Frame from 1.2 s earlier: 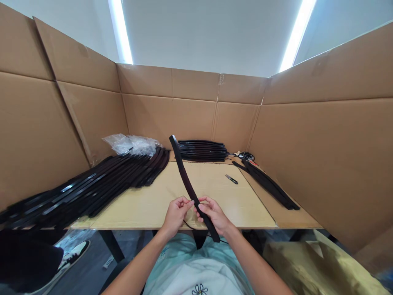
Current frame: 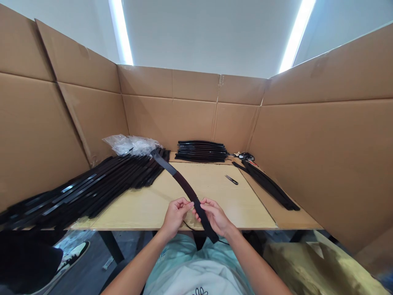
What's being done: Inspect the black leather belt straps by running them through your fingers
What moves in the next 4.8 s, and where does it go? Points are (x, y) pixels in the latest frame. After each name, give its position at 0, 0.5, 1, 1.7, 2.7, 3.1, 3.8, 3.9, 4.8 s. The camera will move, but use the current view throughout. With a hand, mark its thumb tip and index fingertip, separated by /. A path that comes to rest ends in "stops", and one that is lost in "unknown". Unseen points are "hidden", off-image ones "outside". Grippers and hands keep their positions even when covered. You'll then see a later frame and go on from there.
left hand: (195, 203)/(188, 210) (197, 206)/(189, 210) (197, 208)/(188, 212) (196, 207)/(188, 211) (195, 202)/(190, 210) (198, 207)/(194, 207) (198, 211)/(196, 212) (198, 211)/(196, 211) (197, 207)/(192, 213)
right hand: (200, 205)/(202, 205) (197, 214)/(196, 203) (194, 221)/(196, 211) (199, 205)/(201, 209) (199, 208)/(201, 205) (196, 216)/(195, 205) (199, 204)/(200, 212) (199, 203)/(199, 212) (200, 201)/(199, 210)

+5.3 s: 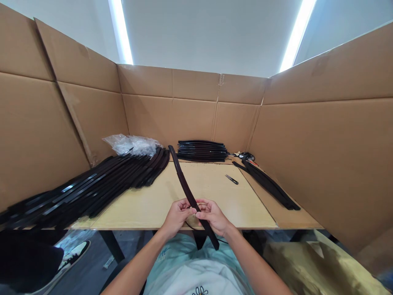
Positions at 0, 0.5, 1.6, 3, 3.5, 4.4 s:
black curved strap with dark brown wrapping: (190, 197) (190, 197) (189, 189) (187, 189) (189, 193) (192, 195)
left hand: (199, 210)/(196, 207) (198, 212)/(201, 207) (194, 203)/(187, 210) (198, 207)/(194, 213) (195, 202)/(190, 211) (197, 207)/(191, 214)
right hand: (195, 216)/(195, 204) (199, 207)/(192, 203) (198, 208)/(202, 210) (200, 200)/(198, 210) (197, 210)/(200, 207) (199, 202)/(194, 217)

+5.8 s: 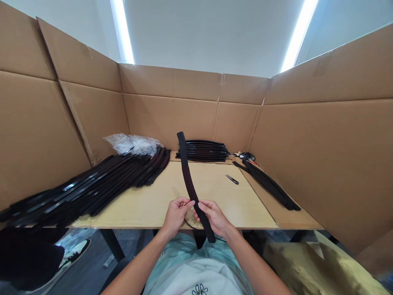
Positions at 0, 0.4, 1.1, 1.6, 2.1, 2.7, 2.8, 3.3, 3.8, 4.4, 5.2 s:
black curved strap with dark brown wrapping: (190, 188) (183, 189) (186, 189) (188, 192) (191, 195) (192, 195) (193, 196) (191, 195) (194, 194) stops
left hand: (196, 203)/(191, 207) (199, 211)/(196, 206) (199, 207)/(193, 212) (197, 202)/(190, 209) (199, 207)/(192, 210) (200, 208)/(195, 212) (201, 208)/(196, 214) (196, 205)/(190, 212) (191, 203)/(187, 210) (195, 203)/(191, 211) (197, 204)/(190, 213)
right hand: (198, 205)/(193, 207) (194, 213)/(195, 211) (201, 202)/(202, 209) (200, 206)/(202, 209) (197, 211)/(194, 201) (200, 202)/(198, 210) (200, 203)/(199, 211) (199, 204)/(198, 208) (196, 207)/(198, 203) (198, 205)/(202, 207) (198, 202)/(201, 211)

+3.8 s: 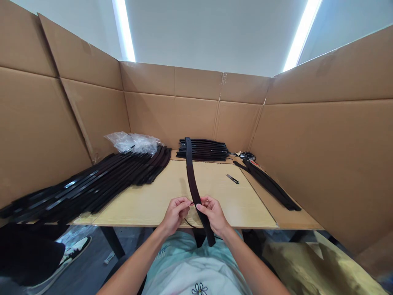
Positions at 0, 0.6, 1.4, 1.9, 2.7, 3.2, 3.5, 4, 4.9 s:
right hand: (197, 206)/(198, 202) (199, 204)/(202, 206) (199, 201)/(202, 210) (201, 198)/(201, 208) (198, 204)/(201, 205) (193, 214)/(191, 205) (193, 213)/(196, 205) (200, 199)/(195, 209) (197, 206)/(192, 200)

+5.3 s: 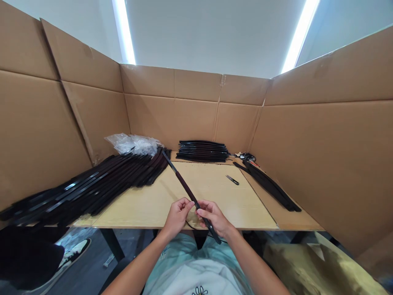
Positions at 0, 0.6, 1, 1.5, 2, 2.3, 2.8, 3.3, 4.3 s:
right hand: (197, 212)/(195, 205) (199, 205)/(197, 207) (200, 203)/(198, 211) (200, 202)/(200, 212) (196, 205)/(193, 204) (196, 207)/(197, 208) (197, 206)/(204, 207) (201, 201)/(202, 208) (196, 209)/(192, 203)

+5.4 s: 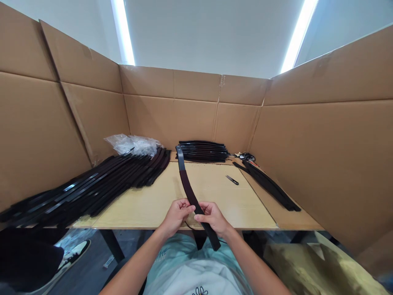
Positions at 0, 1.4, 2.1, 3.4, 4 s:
black curved strap with dark brown wrapping: (192, 198) (189, 191) (191, 192) (187, 190) (188, 190)
right hand: (194, 219)/(191, 208) (199, 207)/(199, 205) (197, 209)/(201, 209) (199, 204)/(196, 214) (199, 201)/(196, 211)

